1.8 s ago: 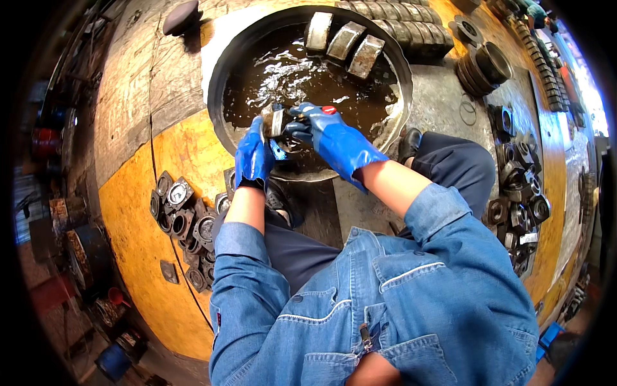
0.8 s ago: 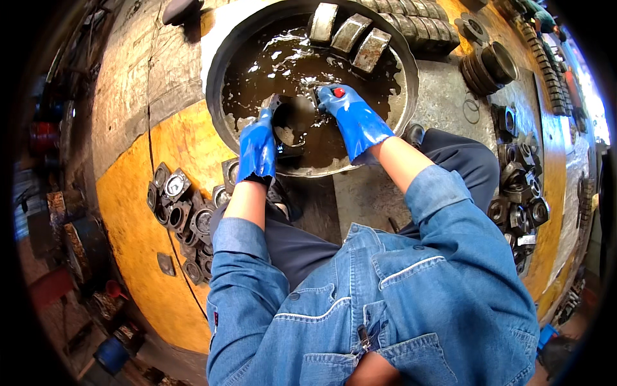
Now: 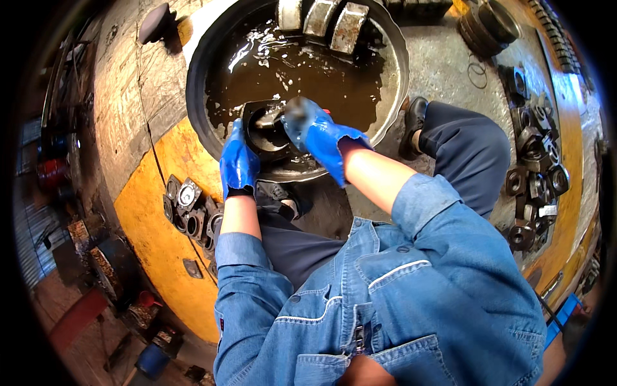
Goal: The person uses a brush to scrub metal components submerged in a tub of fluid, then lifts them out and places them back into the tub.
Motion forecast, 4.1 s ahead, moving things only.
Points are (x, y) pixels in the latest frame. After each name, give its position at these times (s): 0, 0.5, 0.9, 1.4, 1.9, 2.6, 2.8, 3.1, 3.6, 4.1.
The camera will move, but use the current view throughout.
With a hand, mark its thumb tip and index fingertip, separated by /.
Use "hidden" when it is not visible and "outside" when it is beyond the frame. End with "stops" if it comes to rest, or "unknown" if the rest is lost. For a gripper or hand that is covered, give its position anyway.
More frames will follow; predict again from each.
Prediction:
square metal housing with round bore: (266, 130) (259, 140) (257, 129) (260, 125) (265, 129) (260, 134) (258, 130) (263, 126) (260, 125) (265, 127)
red-handled brush: (286, 118) (260, 114) (266, 142) (273, 128) (280, 114) (266, 117) (264, 136) (267, 130) (276, 123) (285, 115)
left hand: (243, 136)/(241, 120) (237, 153)/(236, 127) (240, 145)/(238, 124) (240, 115)/(256, 118) (238, 114)/(256, 117) (233, 118)/(249, 120) (235, 118)/(250, 122) (242, 115)/(255, 117) (242, 115)/(256, 119) (241, 116)/(253, 122)
right hand: (302, 99)/(292, 106) (264, 119)/(269, 117) (284, 142)/(285, 136) (271, 141)/(274, 137) (280, 130)/(272, 128) (268, 130)/(264, 131) (282, 139)/(282, 135) (283, 145)/(286, 142) (277, 140)/(278, 135) (283, 122)/(284, 106)

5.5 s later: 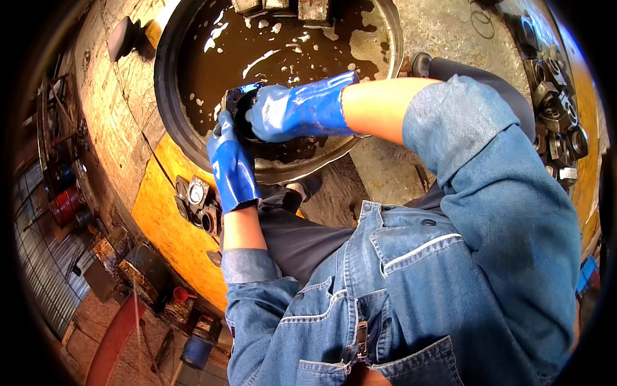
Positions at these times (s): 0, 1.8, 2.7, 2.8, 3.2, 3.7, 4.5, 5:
square metal housing with round bore: (245, 115) (244, 114) (250, 118) (252, 116) (253, 120) (249, 112) (257, 119) (258, 122)
red-handled brush: hidden (248, 111) (268, 103) (272, 101) (245, 96) (254, 114) (271, 97) (257, 89)
left hand: (224, 113)/(237, 113) (221, 113)/(237, 109) (227, 118)/(235, 117) (230, 119)/(235, 115) (239, 120)/(235, 112) (226, 108)/(243, 112) stops
right hand: (264, 129)/(269, 121) (262, 133)/(264, 126) (257, 106)/(260, 98) (255, 98)/(257, 98) (261, 117)/(259, 107) (271, 137)/(268, 128) (272, 113)/(269, 98) (270, 105)/(262, 99)

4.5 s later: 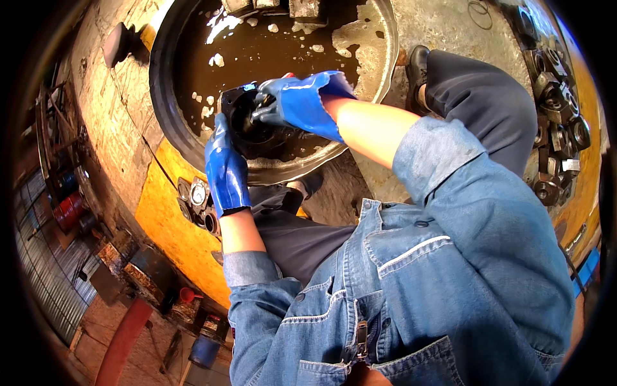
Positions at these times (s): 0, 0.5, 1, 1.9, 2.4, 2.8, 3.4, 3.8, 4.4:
square metal housing with round bore: (253, 120) (253, 123) (242, 115) (250, 119) (251, 123) (244, 115) (249, 109) (249, 104) (241, 102)
red-handled brush: (265, 97) (250, 89) (268, 131) (268, 97) (243, 102) (275, 130) (260, 103) (277, 111) (262, 71)
left hand: (222, 118)/(234, 120) (222, 114)/(240, 112) (221, 115)/(240, 109) (220, 114)/(239, 111) (221, 113)/(239, 107) (222, 111)/(241, 107) (229, 107)/(243, 110) (234, 102)/(239, 106) (235, 103)/(236, 108)
right hand: (267, 113)/(263, 98) (264, 105)/(257, 99) (264, 136)/(264, 126) (265, 91)/(261, 95) (251, 118)/(256, 113) (263, 139)/(259, 128) (260, 123)/(256, 121) (267, 113)/(261, 104) (258, 72)/(255, 78)

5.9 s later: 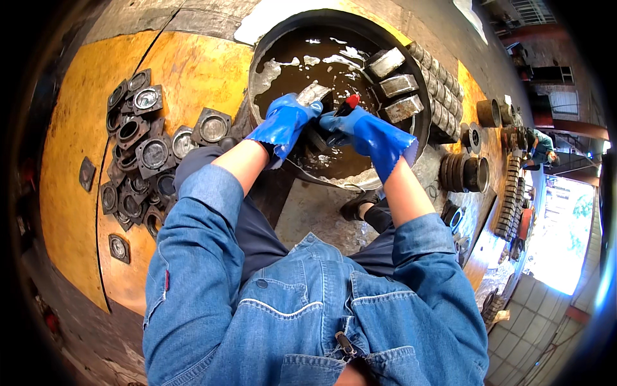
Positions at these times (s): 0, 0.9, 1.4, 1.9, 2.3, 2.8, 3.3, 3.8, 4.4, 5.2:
square metal housing with round bore: (314, 104) (315, 102) (316, 100) (317, 101) (319, 102) (317, 101) (314, 101) (316, 99) (327, 108) (336, 120)
red-handled brush: (343, 110) (337, 117) (325, 117) (333, 122) (340, 117) (328, 120) (340, 117) (370, 124) (368, 128) (358, 132)
left hand: (318, 104)/(304, 104) (323, 106)/(306, 102) (320, 105)/(304, 102) (320, 105)/(303, 103) (321, 107)/(302, 105) (321, 105)/(303, 104) (321, 106)/(304, 103) (326, 108)/(307, 100) (324, 129)/(307, 105) (331, 114)/(322, 92)
right hand: (319, 122)/(323, 128) (326, 126)/(327, 121) (321, 135)/(324, 131) (329, 122)/(330, 112) (322, 132)/(325, 133) (325, 126)/(328, 119) (326, 126)/(330, 123) (368, 118)/(364, 118) (370, 127)/(360, 123) (355, 127)/(352, 134)

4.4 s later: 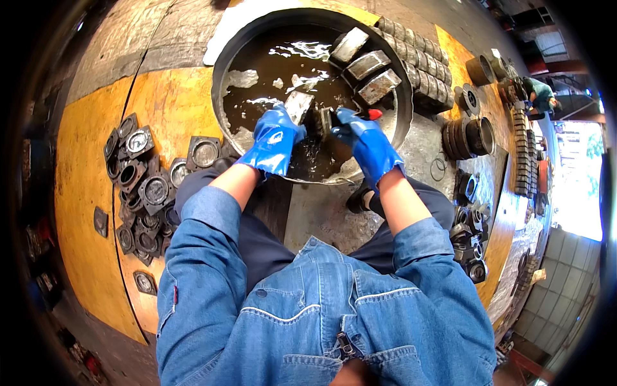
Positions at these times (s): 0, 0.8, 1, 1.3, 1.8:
square metal housing with round bore: (300, 109) (310, 119) (301, 123) (304, 122) (299, 123)
left hand: (302, 131)/(281, 111) (302, 114)/(290, 95) (287, 103)/(282, 96) (277, 111)/(272, 107) (276, 103)/(274, 102)

